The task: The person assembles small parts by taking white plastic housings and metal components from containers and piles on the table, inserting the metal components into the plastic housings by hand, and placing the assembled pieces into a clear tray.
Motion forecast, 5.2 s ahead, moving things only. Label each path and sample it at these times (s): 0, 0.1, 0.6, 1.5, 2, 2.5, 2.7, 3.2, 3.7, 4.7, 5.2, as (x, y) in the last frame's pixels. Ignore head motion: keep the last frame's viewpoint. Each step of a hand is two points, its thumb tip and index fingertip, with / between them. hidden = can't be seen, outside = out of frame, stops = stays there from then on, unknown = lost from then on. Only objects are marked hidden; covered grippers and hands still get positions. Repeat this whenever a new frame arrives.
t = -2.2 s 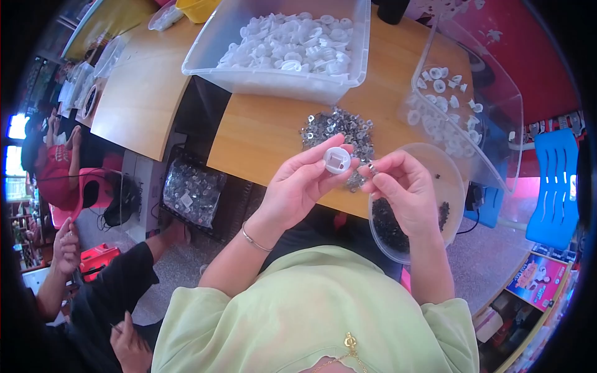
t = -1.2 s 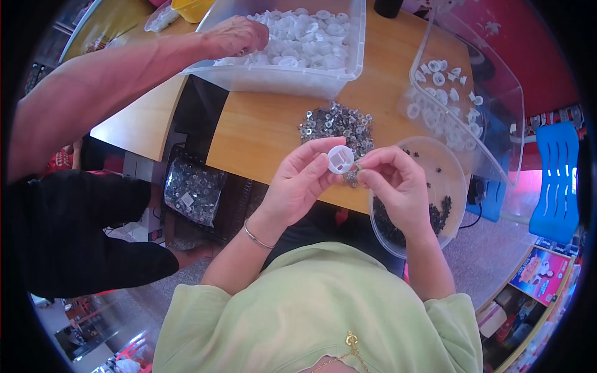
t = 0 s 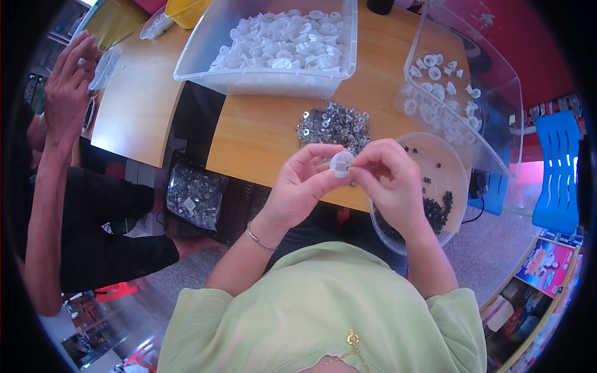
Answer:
round white plastic housing: (342, 164) (344, 166) (337, 165) (339, 169) (340, 170) (340, 168) (342, 169) (342, 174) stops
small metal clip: (349, 167) (350, 167) hidden hidden (356, 169) (346, 177) (345, 179) (344, 182) (345, 182) hidden hidden
left hand: (335, 167)/(343, 143) (337, 170)/(341, 147) (337, 181)/(335, 140) (334, 184)/(333, 151) (335, 183)/(334, 152) (336, 182)/(335, 149) (337, 184)/(336, 151) (339, 187)/(339, 154) (342, 192)/(340, 159) (344, 192)/(344, 162) (345, 192)/(345, 163)
right hand: (358, 168)/(362, 160) (359, 166)/(363, 159) (395, 160)/(399, 153) (360, 176)/(364, 170) (365, 176)/(369, 170) (356, 183)/(363, 177) (356, 184)/(364, 178) (357, 185)/(362, 181) (357, 187)/(365, 181) (357, 184)/(361, 175) (358, 184)/(360, 176)

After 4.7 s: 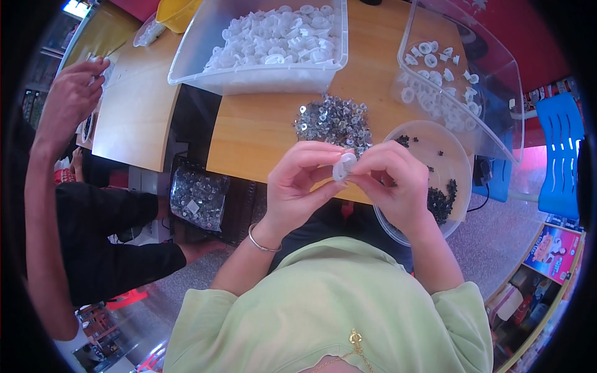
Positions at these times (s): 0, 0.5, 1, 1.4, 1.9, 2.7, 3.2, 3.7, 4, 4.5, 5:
left hand: (344, 185)/(342, 154) (345, 185)/(343, 155) (347, 185)/(342, 155) (344, 185)/(339, 161) (345, 185)/(336, 163) (339, 181)/(330, 155) (339, 179)/(331, 156) (334, 171)/(333, 155) (335, 171)/(335, 157) (337, 166)/(336, 153) (331, 160)/(335, 149)
right hand: (357, 176)/(360, 166) (358, 175)/(359, 168) (353, 176)/(360, 171) (350, 176)/(355, 170) (350, 173)/(356, 170) (347, 171)/(350, 150) (347, 168)/(349, 153) (353, 167)/(358, 159) (353, 168)/(360, 162) (349, 165)/(361, 160) (351, 159)/(357, 158)

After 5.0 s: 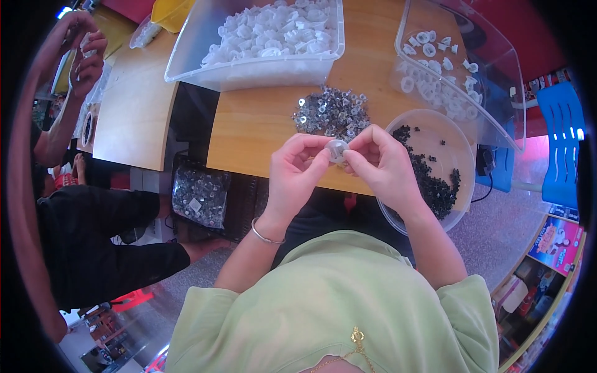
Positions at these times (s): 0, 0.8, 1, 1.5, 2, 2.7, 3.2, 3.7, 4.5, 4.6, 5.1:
round white plastic housing: (337, 151) (342, 151) (341, 150) (338, 147) (336, 147) (340, 145) (450, 71) hidden hidden hidden hidden
round white plastic housing: hidden hidden hidden hidden hidden hidden hidden hidden (303, 20) (297, 17) (318, 100)
left hand: (332, 152)/(335, 141) (333, 152)/(338, 142) (332, 153)/(337, 143) (328, 150)/(333, 140) (326, 147)/(331, 136) (335, 153)/(334, 139) (302, 143)/(331, 150) (312, 151)/(320, 158) (292, 134)/(292, 153) (282, 132)/(283, 150) (293, 126)/(285, 116)
right hand: (352, 151)/(357, 149) (345, 150)/(355, 143) (344, 149)/(355, 142) (344, 147)/(352, 141) (351, 148)/(353, 144) (352, 148)/(359, 145) (464, 82)/(469, 85) (409, 38)/(411, 30) (322, 26)/(314, 24) (314, 12)/(306, 6) (330, 85)/(321, 76)

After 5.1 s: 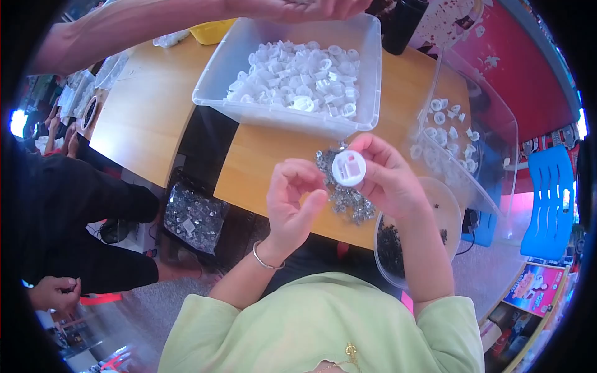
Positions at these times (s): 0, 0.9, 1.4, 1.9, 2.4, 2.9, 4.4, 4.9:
round white plastic housing: (349, 168) (352, 190) (351, 191) (349, 192) (343, 201) (323, 217) (328, 219) (328, 219)
round white plastic housing: hidden hidden (264, 165) (264, 165) (264, 165) (264, 165) (289, 177) (291, 177)
left hand: (324, 188)/(315, 175) (353, 205)/(345, 175) unknown
right hand: (364, 158)/(356, 145) (363, 182)/(352, 171) (357, 183)/(346, 173) (358, 185)/(347, 175) (352, 192)/(343, 186) (331, 207)/(325, 203) (326, 212)/(321, 207) (326, 214)/(322, 207)

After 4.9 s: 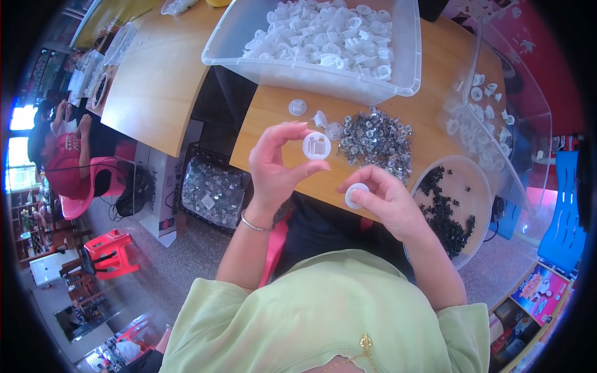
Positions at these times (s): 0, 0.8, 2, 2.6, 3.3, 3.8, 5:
round white plastic housing: (357, 196) (370, 191) (378, 210) (387, 216) hidden hidden (364, 177)
round white plastic housing: (316, 146) (285, 130) stops
round clear bowl of black parts: (448, 214) (448, 214) (447, 217) (442, 217) (151, 111) (159, 101) (163, 105)
left hand: (330, 164)/(305, 123) (345, 167)/(344, 145) (404, 214)/(391, 211) (402, 221)/(402, 220) (135, 158)/(135, 166) (146, 133)/(149, 142) (357, 168)/(375, 159)
right hand: (356, 190)/(351, 182) (372, 194)/(368, 174) (473, 222)/(481, 212) (487, 225)/(494, 214) (402, 185)/(410, 169) (394, 191)/(404, 176) (422, 204)/(426, 199)

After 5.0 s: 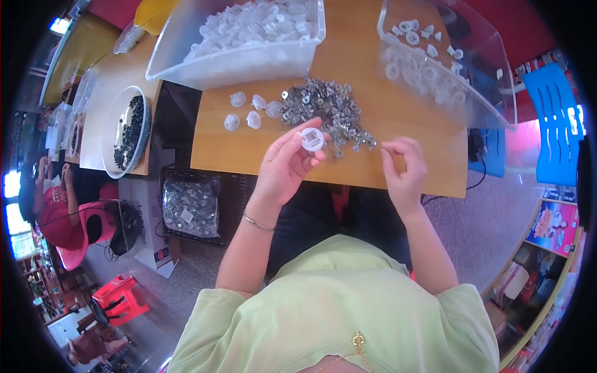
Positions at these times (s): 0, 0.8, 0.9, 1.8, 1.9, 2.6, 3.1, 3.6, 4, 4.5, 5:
round white plastic housing: (312, 140) (277, 129) (272, 134) (313, 145) (322, 141) (339, 152) (345, 156) (349, 158) (346, 158) (350, 160) (350, 165)
small metal clip: hidden hidden hidden (373, 146) (373, 146) (386, 140) (385, 149) (368, 160) (362, 161) (360, 161) (357, 166)
left hand: (300, 131)/(320, 120) (265, 122)/(292, 111) (260, 125)/(288, 114) (298, 137)/(315, 121) (306, 134)/(323, 118) (325, 145)/(339, 128) (333, 156)/(346, 133) (338, 161)/(345, 143) (335, 155)/(344, 134) (345, 167)/(348, 139) (347, 173)/(348, 148)
right hand: (386, 153)/(387, 145) (329, 199)/(327, 191) (327, 178)/(327, 171) (376, 167)/(375, 162) (385, 153)/(385, 148) (388, 143)/(390, 141) (389, 150)/(389, 141) (373, 164)/(376, 156) (370, 166)/(371, 156) (366, 162)/(371, 155) (364, 167)/(367, 162)

